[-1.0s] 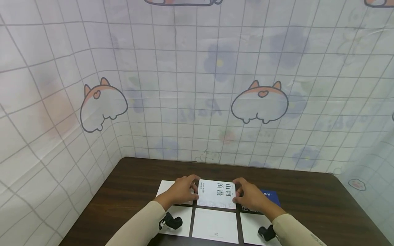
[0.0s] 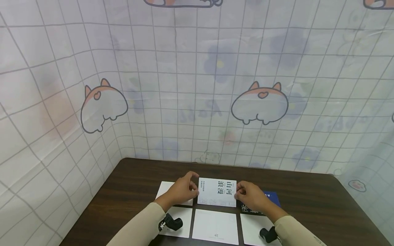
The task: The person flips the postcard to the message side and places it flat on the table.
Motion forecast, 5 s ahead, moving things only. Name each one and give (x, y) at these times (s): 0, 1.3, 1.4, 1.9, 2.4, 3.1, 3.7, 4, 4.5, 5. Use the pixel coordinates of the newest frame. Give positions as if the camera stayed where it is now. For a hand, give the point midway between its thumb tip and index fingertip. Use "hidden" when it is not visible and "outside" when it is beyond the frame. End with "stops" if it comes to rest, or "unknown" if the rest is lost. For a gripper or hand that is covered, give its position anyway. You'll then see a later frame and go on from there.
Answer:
left hand: (198, 181) (198, 184) (198, 184) (198, 184) (198, 185) (199, 187) (200, 190) (200, 192) stops

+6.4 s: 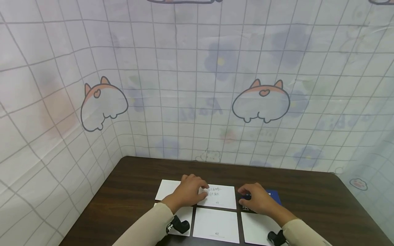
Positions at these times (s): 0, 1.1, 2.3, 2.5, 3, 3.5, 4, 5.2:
left hand: (207, 188) (219, 191) (231, 193) (233, 193) (238, 193) (240, 194) stops
right hand: (236, 194) (246, 194) (256, 194) (259, 194) (263, 194) (268, 196) stops

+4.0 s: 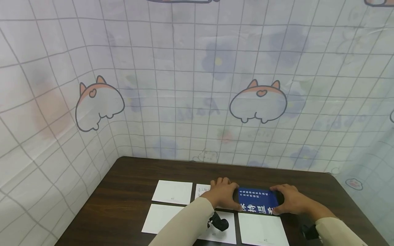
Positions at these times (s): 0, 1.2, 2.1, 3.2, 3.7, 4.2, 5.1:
blue postcard with white back: (258, 202) (258, 201) (259, 200) (260, 192) (261, 192) (260, 194) (259, 196)
left hand: (238, 195) (239, 194) (238, 186) (237, 187) (238, 188) (237, 188) (239, 191)
right hand: (268, 198) (267, 197) (271, 188) (277, 189) (275, 191) (275, 191) (272, 194)

